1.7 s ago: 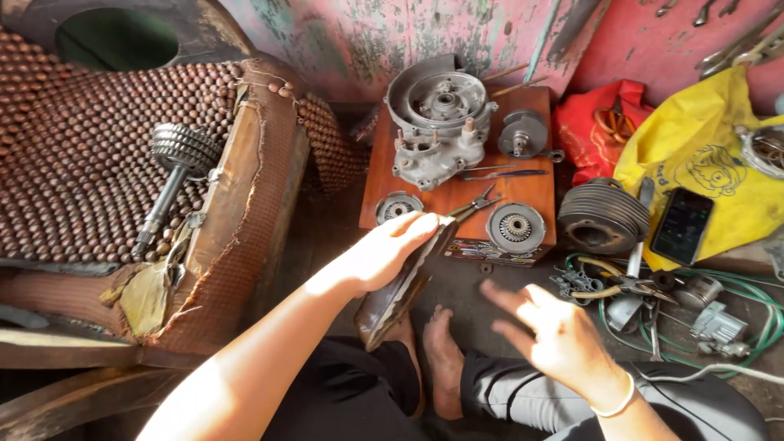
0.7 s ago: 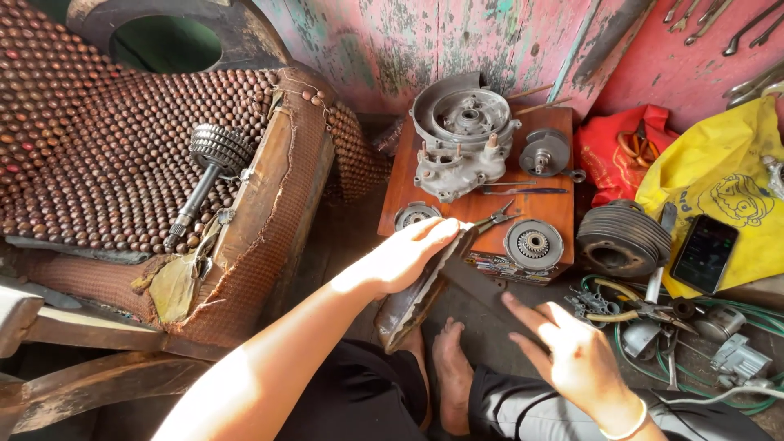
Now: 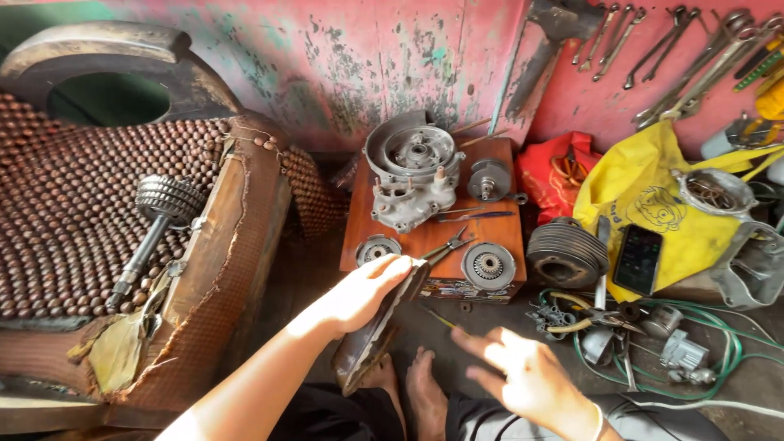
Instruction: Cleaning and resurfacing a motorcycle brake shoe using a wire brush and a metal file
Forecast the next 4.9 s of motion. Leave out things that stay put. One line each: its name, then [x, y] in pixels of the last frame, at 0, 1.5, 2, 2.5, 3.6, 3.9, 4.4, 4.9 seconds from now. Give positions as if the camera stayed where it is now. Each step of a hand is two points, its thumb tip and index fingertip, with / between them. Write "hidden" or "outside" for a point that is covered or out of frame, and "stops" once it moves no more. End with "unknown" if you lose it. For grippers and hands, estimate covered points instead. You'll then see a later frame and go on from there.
oblong metal engine cover: [380, 328] [380, 323] [382, 321] [378, 319] [381, 326] [382, 324] [382, 320] [383, 312]
wooden-handled wire brush: [447, 339] [441, 339] [443, 331] [441, 323] [432, 357] [448, 321] [444, 327] [437, 336]

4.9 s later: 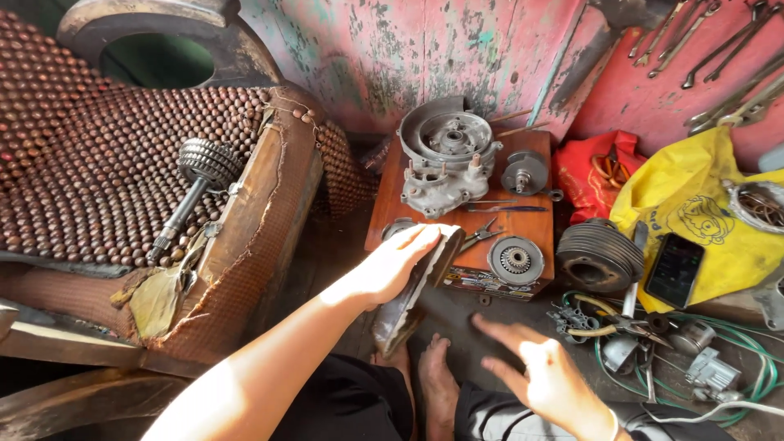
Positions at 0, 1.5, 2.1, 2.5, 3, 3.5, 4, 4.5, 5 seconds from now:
oblong metal engine cover: [414, 292] [449, 251] [449, 258] [446, 255] [449, 254] [450, 264] [456, 268] [470, 308] [478, 329]
wooden-handled wire brush: [466, 321] [467, 337] [463, 340] [448, 358] [489, 327] [465, 346] [519, 341] [514, 320] [515, 349]
left hand: [426, 239]/[440, 232] [453, 275]/[462, 205] [467, 271]/[467, 217] [461, 258]/[457, 214] [462, 268]/[459, 224] [466, 279]/[463, 228] [464, 301]/[465, 219] [458, 354]/[480, 278] [458, 372]/[485, 293]
right hand: [489, 365]/[479, 321] [495, 369]/[475, 343] [489, 372]/[473, 343] [475, 378]/[464, 352] [493, 362]/[476, 339] [489, 367]/[470, 340] [530, 351]/[506, 324] [531, 313]/[529, 307] [522, 295]/[531, 318]

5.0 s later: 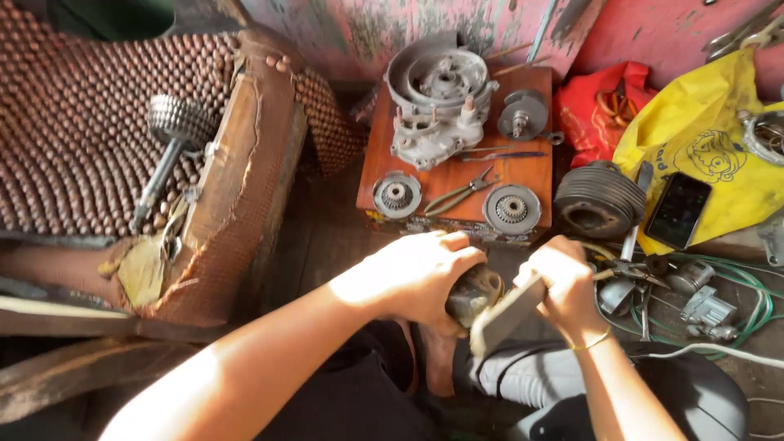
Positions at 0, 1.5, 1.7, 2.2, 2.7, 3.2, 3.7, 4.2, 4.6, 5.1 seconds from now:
oblong metal engine cover: [473, 294] [470, 274] [470, 278] [475, 280] [475, 271] [468, 284] [485, 274] [471, 274] [469, 282] [480, 288]
wooden-handled wire brush: [512, 312] [516, 293] [494, 314] [491, 328] [510, 298] [525, 282] [544, 240] [553, 240] [514, 274] [527, 306]
left hand: [453, 338]/[481, 258] [455, 319]/[459, 253] [455, 314]/[457, 251] [465, 316]/[462, 247] [464, 308]/[462, 245] [457, 325]/[464, 245] [481, 316]/[478, 230] [456, 312]/[468, 230] [460, 316]/[467, 239] [466, 332]/[472, 250]
right hand: [518, 258]/[528, 281] [514, 259]/[524, 272] [506, 260]/[512, 279] [517, 258]/[520, 281] [536, 249]/[540, 271] [542, 253]/[547, 272] [521, 266]/[508, 273] [524, 271]/[524, 277] [538, 273]/[543, 288] [554, 272]/[563, 283]

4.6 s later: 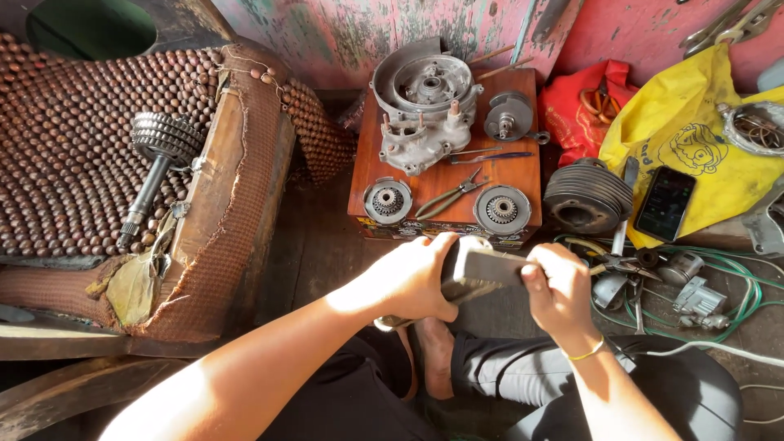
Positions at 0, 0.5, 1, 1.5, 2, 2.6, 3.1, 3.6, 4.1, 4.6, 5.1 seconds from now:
oblong metal engine cover: [458, 279] [470, 285] [476, 287] [481, 311] [485, 325] [484, 321] [483, 328] [484, 328] [474, 283] [479, 306] [482, 306]
wooden-handled wire brush: [502, 269] [516, 302] [524, 304] [526, 339] [530, 348] [544, 315] [534, 339] [528, 348] [573, 242] [551, 276] [541, 283]
left hand: [450, 314]/[455, 236] [456, 329]/[460, 247] [457, 332]/[462, 253] [441, 342]/[479, 262] [443, 356]/[490, 284] [437, 350]/[494, 285] [435, 348]/[497, 285] [432, 347]/[498, 291] [419, 306]/[486, 240] [430, 341]/[496, 260] [449, 344]/[495, 257]
right hand: [526, 268]/[532, 283] [541, 267]/[552, 276] [538, 272]/[558, 276] [537, 293]/[553, 289] [544, 297]/[557, 295] [549, 284]/[558, 286] [544, 295]/[553, 295] [548, 290]/[552, 288] [604, 250]/[550, 270] [534, 296]/[538, 261] [572, 279]/[533, 299]

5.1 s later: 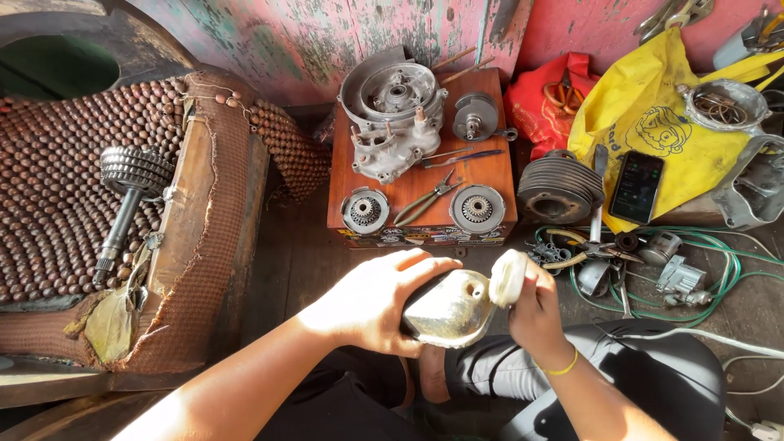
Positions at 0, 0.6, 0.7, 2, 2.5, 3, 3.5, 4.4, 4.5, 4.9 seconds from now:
oblong metal engine cover: [447, 309] [449, 298] [447, 299] [435, 273] [434, 278] [437, 288] [445, 277] [436, 270] [437, 271] [439, 277]
wooden-handled wire brush: [510, 279] [494, 303] [495, 289] [482, 285] [482, 280] [486, 239] [572, 259] [526, 241] [530, 241] [522, 244]
left hand: [418, 350]/[456, 260] [424, 343]/[455, 250] [424, 343]/[456, 249] [417, 332]/[435, 234] [415, 334]/[435, 241] [412, 328]/[437, 240] [410, 301]/[450, 235] [424, 308]/[404, 271] [426, 308]/[406, 271] [426, 314]/[405, 276]
right hand: [537, 273]/[505, 296] [529, 278]/[503, 282] [533, 278]/[504, 283] [515, 275]/[507, 278] [511, 279]/[507, 278] [520, 240]/[523, 254] [493, 297]/[479, 275] [539, 268]/[527, 252] [530, 270]/[524, 255] [528, 269]/[523, 257]

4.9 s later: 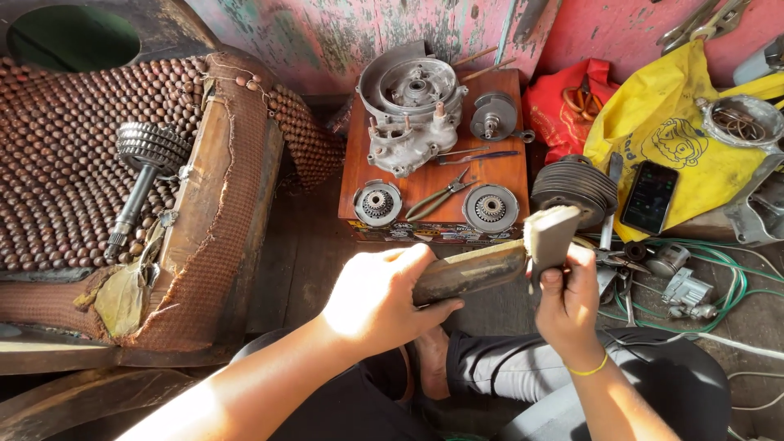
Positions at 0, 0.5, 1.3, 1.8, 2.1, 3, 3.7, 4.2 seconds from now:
oblong metal engine cover: [466, 272] [458, 284] [442, 250] [427, 223] [418, 221] [413, 219] [423, 216] [427, 233]
wooden-handled wire brush: [549, 245] [526, 266] [521, 236] [506, 227] [481, 240] [450, 252] [456, 254] [467, 249]
left hand: [450, 309]/[432, 269] [446, 316]/[430, 278] [431, 286]/[410, 253] [428, 272]/[409, 249] [426, 269]/[410, 250] [417, 268]/[412, 213] [411, 279]/[414, 243] [424, 281]/[430, 230]
right hand: [554, 270]/[548, 258] [547, 284]/[554, 260] [550, 251]/[543, 258] [511, 269]/[517, 225] [495, 288]/[498, 242] [470, 298]/[471, 252] [481, 299]/[479, 253] [476, 292]/[482, 249]

